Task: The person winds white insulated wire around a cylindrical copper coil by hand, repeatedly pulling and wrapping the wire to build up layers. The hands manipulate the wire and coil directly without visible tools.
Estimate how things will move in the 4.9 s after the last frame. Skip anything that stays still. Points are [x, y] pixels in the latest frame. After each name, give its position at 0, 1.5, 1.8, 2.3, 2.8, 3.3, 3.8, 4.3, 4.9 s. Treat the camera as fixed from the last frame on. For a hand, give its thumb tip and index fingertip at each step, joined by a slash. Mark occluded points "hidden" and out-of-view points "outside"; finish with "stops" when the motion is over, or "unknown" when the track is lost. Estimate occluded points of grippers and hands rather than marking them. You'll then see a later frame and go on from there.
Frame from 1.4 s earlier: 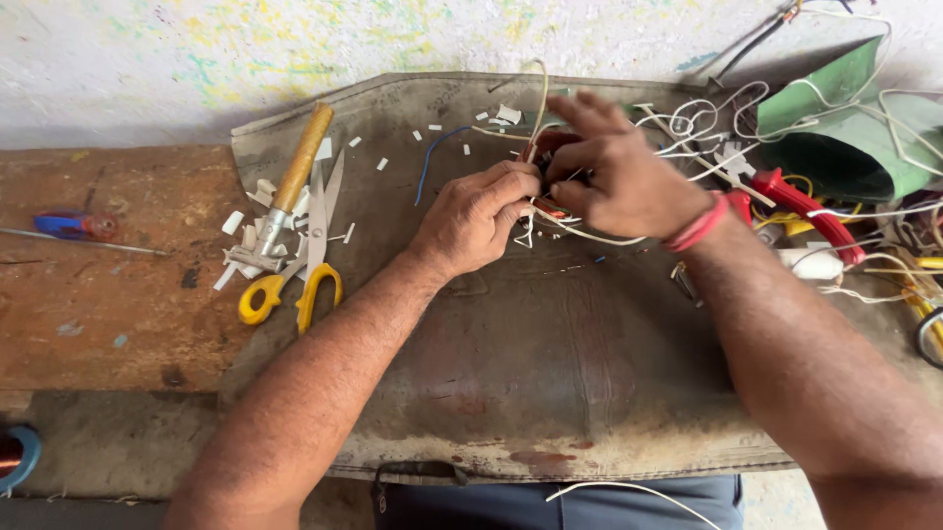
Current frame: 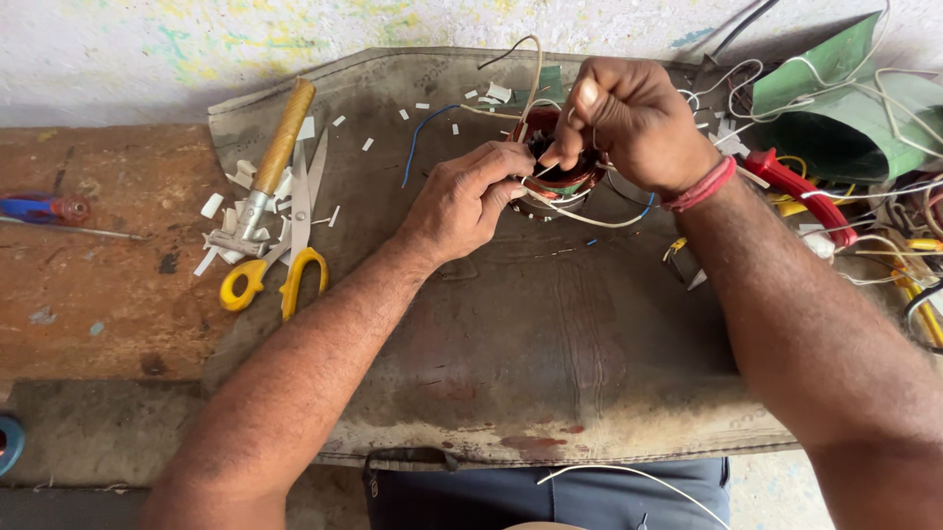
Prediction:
white binding wire: [557, 162] [553, 164] [557, 159] [554, 164] [551, 165] [556, 163] [555, 166] [555, 161] [530, 200]
left hand: [520, 186]/[528, 166] [532, 214]/[522, 189] [525, 204]/[531, 165] [535, 196]/[527, 175] [518, 193]/[532, 166] [532, 216]/[533, 166] [529, 193]/[533, 167] [530, 193]/[530, 171] [524, 186]/[520, 172]
right hand: [580, 85]/[578, 126] [575, 58]/[580, 104] [576, 58]/[580, 102] [578, 56]/[583, 105] [577, 58]/[580, 105] [589, 49]/[584, 96] [589, 51]/[587, 100] [582, 70]/[588, 111] [476, 272]/[503, 261]

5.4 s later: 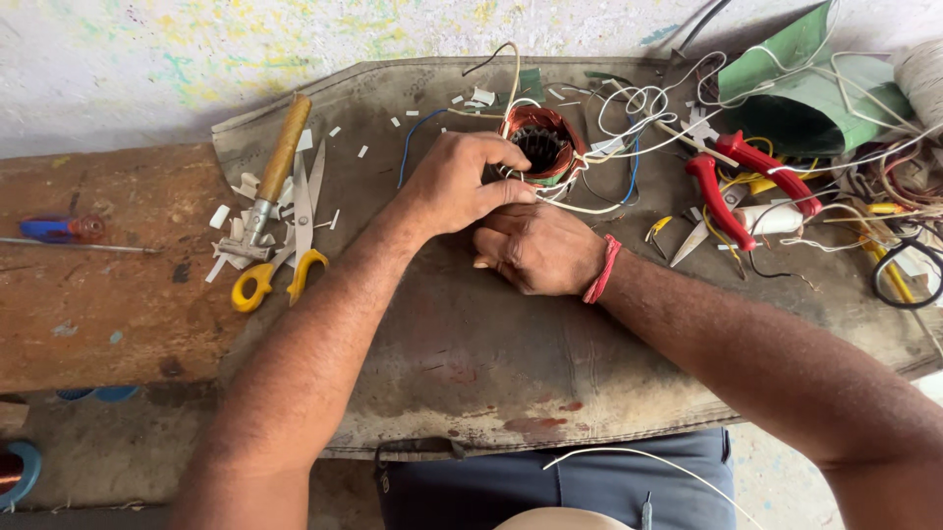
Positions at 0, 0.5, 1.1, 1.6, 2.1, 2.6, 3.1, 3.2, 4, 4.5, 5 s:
white binding wire: [522, 194] [523, 190] [537, 200] [543, 194] [531, 190] stops
left hand: [533, 189]/[527, 162] [534, 166]/[521, 166] [572, 175]/[538, 174] [579, 170]/[560, 155] [576, 173]/[551, 168] [585, 150]/[552, 169] [589, 148]/[536, 161] [590, 145]/[541, 164] [563, 186]/[528, 178] [502, 203]/[523, 166] [525, 189]/[521, 170]
right hand: [479, 268]/[497, 253] [478, 276]/[511, 262] [481, 265]/[498, 248] [483, 266]/[502, 248] [483, 267]/[503, 249] [483, 267]/[506, 252] [485, 265]/[505, 250] [485, 263]/[507, 248] [486, 266]/[507, 250] [486, 271]/[506, 252] [481, 265]/[519, 255]

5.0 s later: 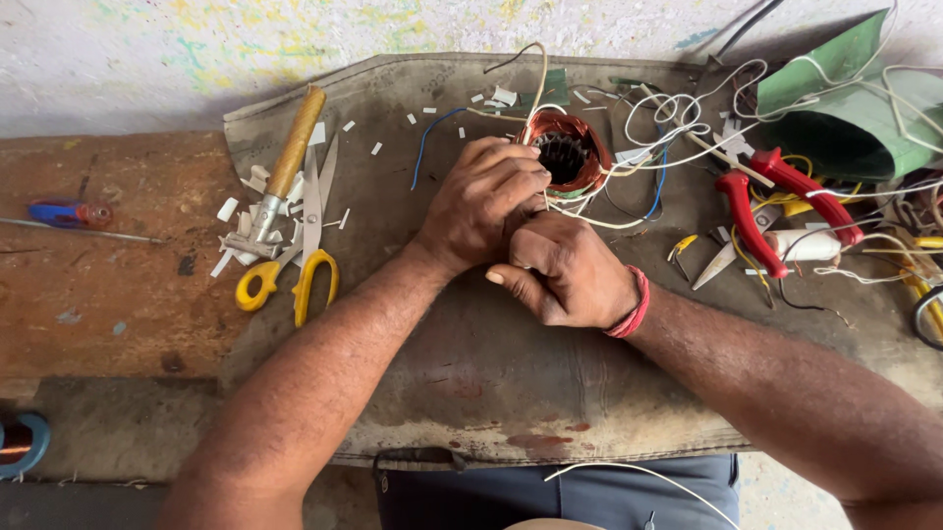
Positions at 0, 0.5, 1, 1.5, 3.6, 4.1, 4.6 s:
white binding wire: [545, 200] [549, 199] [569, 202] [585, 191] [580, 222] [560, 253] [531, 264]
left hand: [544, 200]/[541, 180] [542, 202]/[549, 176] [531, 245]/[544, 194] [525, 234]/[531, 236] [519, 237]/[486, 250] [526, 255]/[511, 243] [523, 233]/[523, 245]
right hand: [492, 281]/[534, 273] [491, 292]/[534, 277] [495, 288]/[528, 271] [658, 116]/[679, 133] [841, 6]/outside [686, 50]/[678, 7] [524, 192]/[532, 168]

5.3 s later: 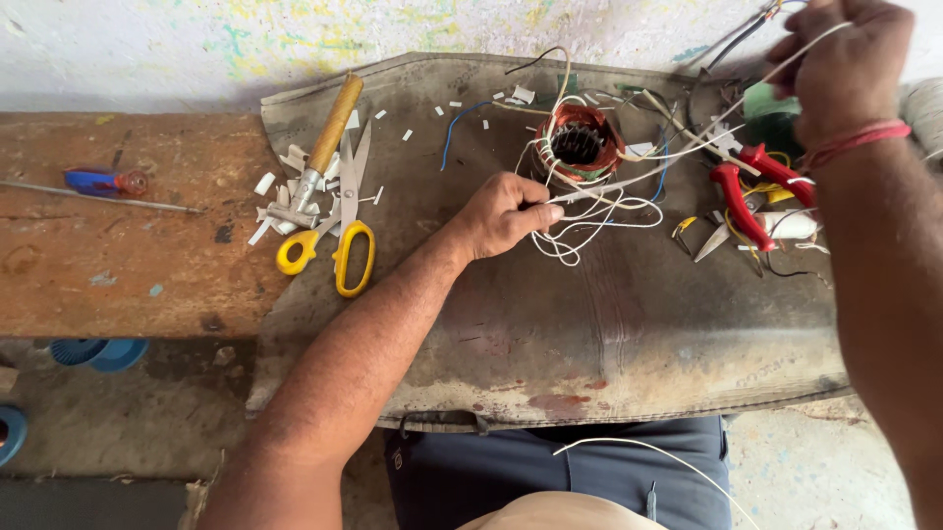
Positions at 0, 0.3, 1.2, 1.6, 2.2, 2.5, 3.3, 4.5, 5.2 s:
white binding wire: [601, 206] [591, 214] [579, 210] [580, 210] [584, 227] [588, 221] [589, 229] [569, 246] [580, 235]
left hand: [558, 212]/[533, 232] [554, 198]/[551, 215] [559, 184]/[544, 213] [563, 196]/[552, 217] [554, 195]/[534, 200] [548, 182]/[542, 183] [552, 210]/[531, 209] [564, 205]/[533, 211] [568, 214]/[541, 207]
right hand: [810, 4]/[789, 23] [647, 141]/[628, 118] [550, 226]/[559, 214] [553, 226]/[559, 222] [606, 220]/[616, 226] [633, 204]/[641, 211] [613, 202]/[623, 209] [574, 214]/[585, 209] [613, 135]/[604, 129]

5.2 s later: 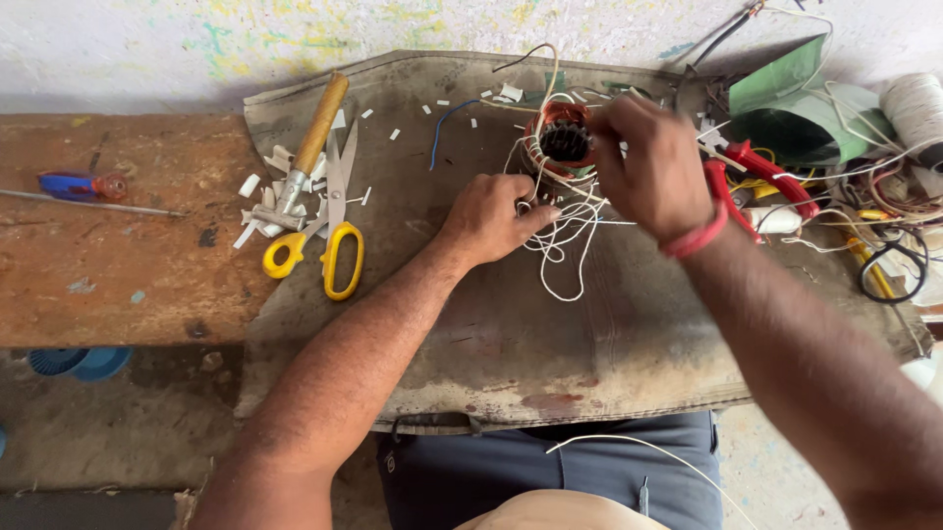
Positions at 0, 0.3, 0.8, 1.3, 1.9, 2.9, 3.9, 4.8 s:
white binding wire: [569, 236] [575, 227] [575, 227] [577, 228] [577, 228] [583, 201] [572, 216] [550, 227]
left hand: [556, 215]/[529, 208] [551, 217]/[526, 211] [554, 215]/[529, 210] [554, 217]/[530, 210] [554, 217]/[531, 214] [554, 201]/[526, 209] [551, 206]/[516, 215] [545, 194]/[530, 197]
right hand: [600, 135]/[591, 130] [571, 144]/[562, 147] [573, 147]/[560, 149] [587, 124]/[567, 118] [579, 152]/[566, 159] unknown

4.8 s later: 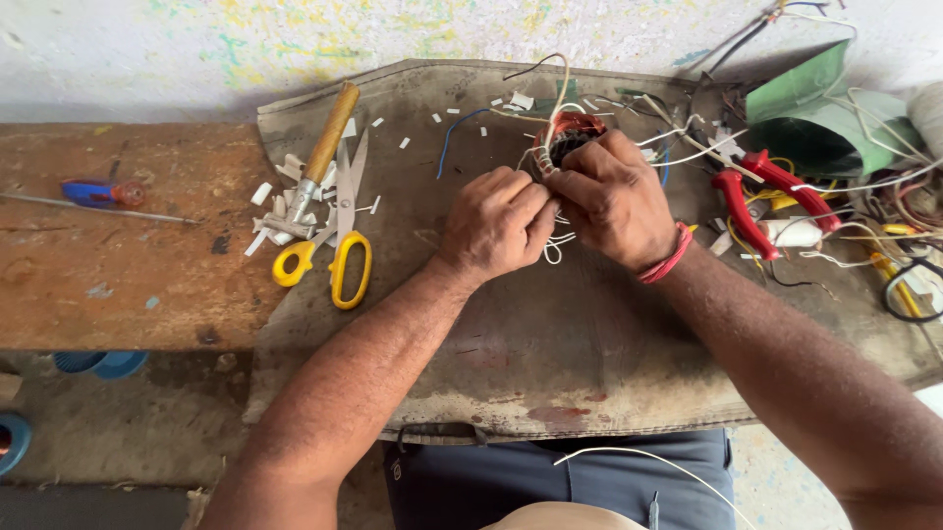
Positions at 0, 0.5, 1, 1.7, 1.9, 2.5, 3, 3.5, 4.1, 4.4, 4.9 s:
copper coil stator: [569, 150] [569, 150] [580, 152] [584, 155] [583, 151] [585, 151] [588, 153] [587, 156] [580, 156] [576, 151] [585, 156]
white binding wire: [557, 236] [594, 212] [589, 228] [594, 230] [588, 223] [593, 221] [560, 231] [561, 218] [576, 242] [574, 242] [579, 230]
left hand: [552, 202]/[537, 205] [599, 265]/[619, 244] [557, 187]/[567, 158] [557, 190]/[573, 171] [560, 186]/[578, 164] [563, 182]/[564, 173] [556, 181]/[565, 165] [565, 188]/[560, 172] stops
right hand: [561, 195]/[549, 173] [605, 156]/[605, 154] [610, 152]/[609, 160] [613, 141]/[616, 154] [616, 142]/[618, 155] [620, 141]/[620, 155] [576, 209]/[573, 205] [559, 247]/[561, 227] [612, 166]/[593, 144] [602, 165]/[588, 161] unknown

